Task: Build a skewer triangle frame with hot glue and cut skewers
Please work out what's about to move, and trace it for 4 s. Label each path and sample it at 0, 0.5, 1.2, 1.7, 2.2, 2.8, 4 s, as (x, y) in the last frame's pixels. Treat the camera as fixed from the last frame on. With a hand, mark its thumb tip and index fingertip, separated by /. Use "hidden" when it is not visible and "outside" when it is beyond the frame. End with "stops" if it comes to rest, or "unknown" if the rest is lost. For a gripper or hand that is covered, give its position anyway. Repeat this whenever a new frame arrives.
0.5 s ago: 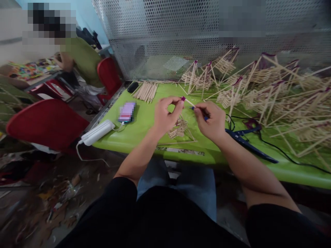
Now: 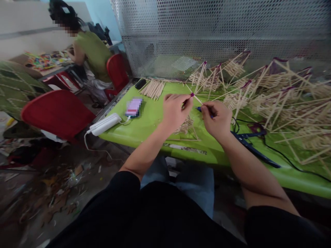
skewer pyramid with woven star and purple string: (186, 124) (186, 125) (186, 125) (180, 122) (178, 120) stops
left hand: (192, 97)/(191, 102) (191, 98)/(190, 106) (192, 99)/(191, 105) (166, 98)/(167, 99) (166, 103)/(169, 103) stops
right hand: (202, 107)/(200, 107) (202, 107)/(200, 108) (202, 107)/(202, 109) (188, 113)/(190, 109) (182, 105)/(187, 109) (178, 103)/(186, 107) (181, 109)/(184, 102)

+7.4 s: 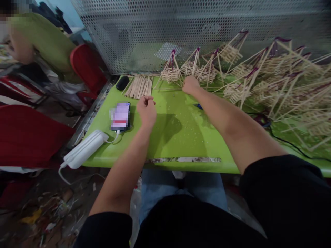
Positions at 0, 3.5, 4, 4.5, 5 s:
right hand: (177, 84)/(182, 87) (201, 120)/(201, 122) (201, 119)/(199, 122) (206, 114)/(204, 121) (200, 119)/(199, 124)

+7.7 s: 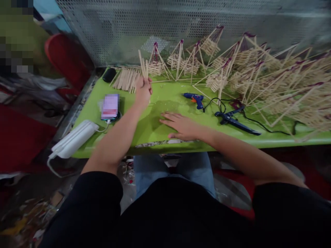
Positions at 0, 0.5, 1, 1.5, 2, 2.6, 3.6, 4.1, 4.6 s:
bamboo skewer: (142, 69) (150, 74) (148, 73) (146, 73) (149, 74) (145, 76) (160, 84) (167, 91) (171, 95)
bamboo skewer: (145, 74) (152, 77) (150, 75) (149, 74) (151, 76) (148, 77) (161, 85) (168, 93) (172, 95)
bamboo skewer: (147, 76) (154, 79) (152, 78) (151, 78) (153, 78) (149, 80) (163, 86) (170, 95) (173, 95)
left hand: (147, 74)/(149, 82) (151, 79)/(154, 87) (152, 78)/(152, 88) (150, 76)/(151, 87) (153, 77)/(154, 87) (153, 77)/(151, 81) (167, 88)/(165, 88) (172, 96)/(173, 88) (173, 99)/(170, 93)
right hand: (168, 138)/(162, 120) (206, 152)/(212, 130) (177, 118)/(185, 119) (207, 121)/(209, 129) (261, 162)/(266, 158) (174, 137)/(179, 120) (173, 105)/(176, 107) (171, 105)/(174, 110) (169, 104)/(174, 110)

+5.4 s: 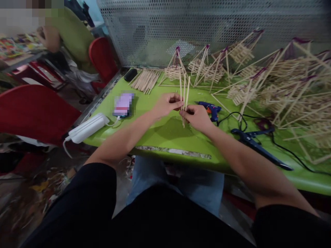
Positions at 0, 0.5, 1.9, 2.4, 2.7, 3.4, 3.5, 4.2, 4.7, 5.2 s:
bamboo skewer: (182, 99) (180, 103) (188, 107) (180, 112) (171, 114) stops
bamboo skewer: (184, 100) (184, 103) (200, 99) (195, 105) (189, 118) (188, 117) (188, 118) (187, 114) stops
bamboo skewer: (187, 101) (185, 105) (201, 100) (198, 105) (190, 118) (190, 118) (190, 118) (176, 123) (173, 135) (176, 136)
left hand: (185, 104)/(180, 102) (182, 108)/(182, 104) (186, 116)/(188, 113) (180, 117)/(183, 108) (169, 116)/(173, 112) (168, 118)/(172, 114) (169, 118)/(172, 115) (164, 113)/(166, 112) (165, 121)/(167, 125) (165, 122)/(164, 124)
right hand: (178, 111)/(186, 118) (179, 112)/(187, 118) (190, 110)/(191, 114) (190, 110)/(196, 119) (189, 124)/(193, 126) (190, 124)/(196, 126) (189, 124)/(196, 126) (183, 122)/(187, 127) (180, 133)/(183, 137) (184, 135)/(186, 134)

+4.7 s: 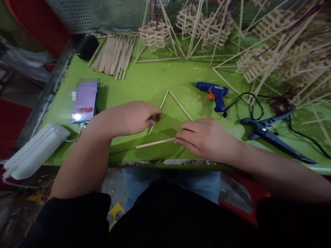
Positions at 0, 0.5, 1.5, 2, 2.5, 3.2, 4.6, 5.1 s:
bamboo skewer: (159, 112) (157, 112) (157, 111) (154, 111) (154, 109) (152, 105) stops
bamboo skewer: (165, 141) (170, 139) (175, 136) (173, 134) (170, 129) (168, 127) stops
left hand: (152, 122)/(156, 125) (152, 123)/(151, 126) (144, 137)/(146, 134) (141, 133)/(142, 134) (137, 128)/(139, 132) (137, 125)/(139, 128) (138, 125)/(139, 127) (140, 123)/(147, 118)
right hand: (175, 139)/(179, 140) (181, 137)/(183, 134) unknown

